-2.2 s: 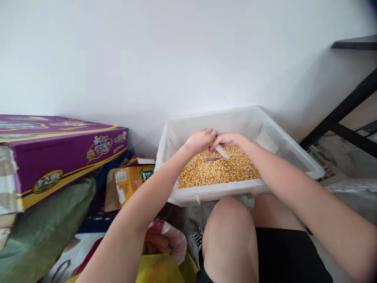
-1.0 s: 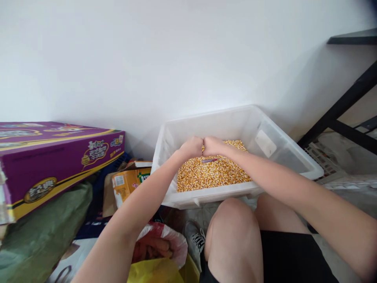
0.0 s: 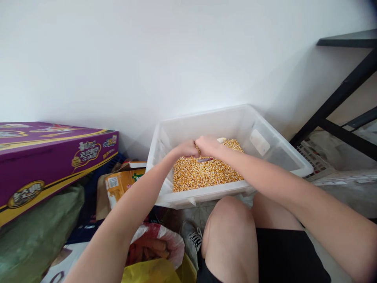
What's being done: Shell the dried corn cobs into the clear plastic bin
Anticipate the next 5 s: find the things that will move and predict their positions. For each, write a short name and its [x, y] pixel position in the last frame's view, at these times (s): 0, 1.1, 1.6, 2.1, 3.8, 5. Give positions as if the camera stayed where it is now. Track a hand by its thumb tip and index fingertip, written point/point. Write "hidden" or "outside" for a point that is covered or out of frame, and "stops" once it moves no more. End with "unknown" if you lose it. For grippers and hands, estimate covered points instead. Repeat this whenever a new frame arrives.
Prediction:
partly shelled corn cob: [201, 145] [200, 146] [201, 145] [214, 147] [205, 141] [194, 142]
left hand: [196, 157]/[195, 156] [195, 152]/[195, 151] [198, 150]/[198, 147] [203, 143]/[204, 138] [203, 134]/[202, 127] [211, 136]/[203, 139]

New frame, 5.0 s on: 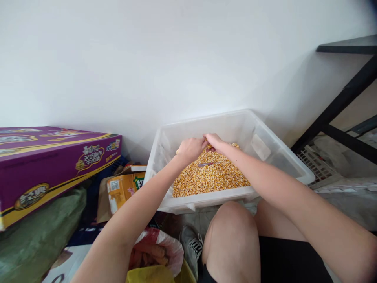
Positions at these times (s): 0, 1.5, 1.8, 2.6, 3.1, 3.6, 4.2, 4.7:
partly shelled corn cob: [193, 147] [201, 146] [200, 147] [187, 147] [185, 151] [187, 152] [189, 145] [190, 150]
left hand: [210, 141]/[202, 144] [207, 144]/[207, 147] [208, 153]/[201, 148] [196, 150]/[194, 151] [196, 155]/[196, 152] [196, 158]/[195, 154] [197, 151]/[194, 147] unknown
right hand: [200, 135]/[201, 142] [204, 137]/[205, 143] [202, 135]/[203, 145] [202, 159]/[201, 155] [199, 155]/[197, 150] [199, 163]/[196, 155] [212, 168]/[211, 164] [201, 163]/[199, 161]

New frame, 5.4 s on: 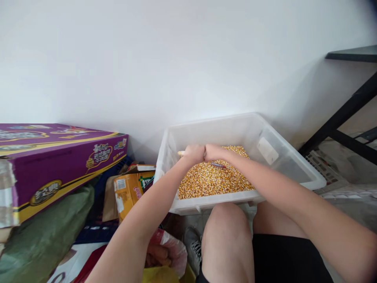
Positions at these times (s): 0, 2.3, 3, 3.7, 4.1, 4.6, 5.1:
partly shelled corn cob: [193, 153] hidden [197, 142] [195, 142] [196, 147] [197, 147] [199, 152]
small screwdriver with purple handle: [217, 165] [217, 125] [215, 123] [210, 126] [218, 126] [216, 125] [218, 131]
right hand: [206, 162]/[205, 159] [215, 123]/[219, 119] [211, 126]/[213, 118] [207, 128]/[210, 122] [214, 125]/[220, 121] [211, 126]/[216, 121] [214, 133]/[218, 128]

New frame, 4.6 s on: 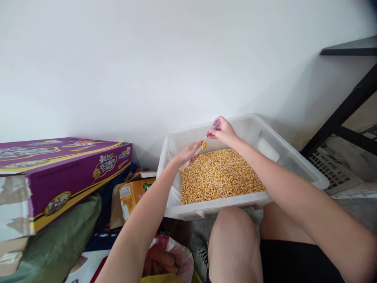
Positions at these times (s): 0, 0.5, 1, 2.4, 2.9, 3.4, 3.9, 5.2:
partly shelled corn cob: [196, 153] [198, 157] [199, 160] [195, 149] [196, 148] [197, 150] hidden [203, 154]
small screwdriver with purple handle: [213, 130] [216, 135] [218, 139] [221, 133] [217, 137] [220, 139] [222, 142] hidden
left hand: [202, 141]/[202, 151] [206, 146]/[203, 156] [209, 152]/[206, 161] [205, 147]/[200, 151] [203, 142]/[202, 150] [205, 143]/[199, 152] unknown
right hand: [208, 131]/[212, 125] [213, 137]/[216, 132] [214, 141]/[218, 135] [217, 135]/[221, 130] [218, 137]/[218, 133] [221, 138]/[221, 134] [222, 142]/[222, 137] [209, 146]/[210, 151]

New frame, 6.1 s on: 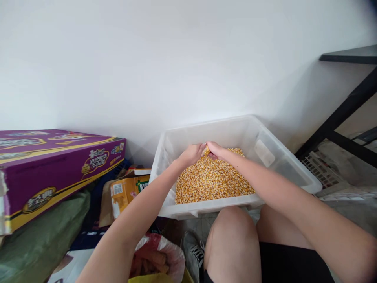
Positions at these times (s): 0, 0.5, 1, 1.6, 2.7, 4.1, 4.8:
partly shelled corn cob: [200, 153] [199, 151] [200, 150] [201, 150] [198, 152] [197, 148] [204, 145]

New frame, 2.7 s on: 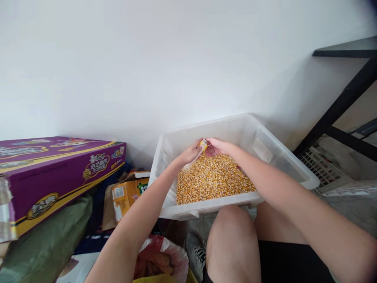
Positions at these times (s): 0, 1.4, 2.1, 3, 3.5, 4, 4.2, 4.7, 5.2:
partly shelled corn cob: [197, 153] [194, 149] [201, 146] [205, 146] [203, 145] [208, 143] [208, 146] stops
right hand: [205, 139]/[204, 147] [192, 131]/[193, 142] [202, 131]/[199, 138] [204, 132]/[202, 140] [209, 129]/[207, 139] [209, 123]/[205, 135] [205, 128]/[206, 139] [204, 136]/[205, 144] [210, 129]/[203, 139]

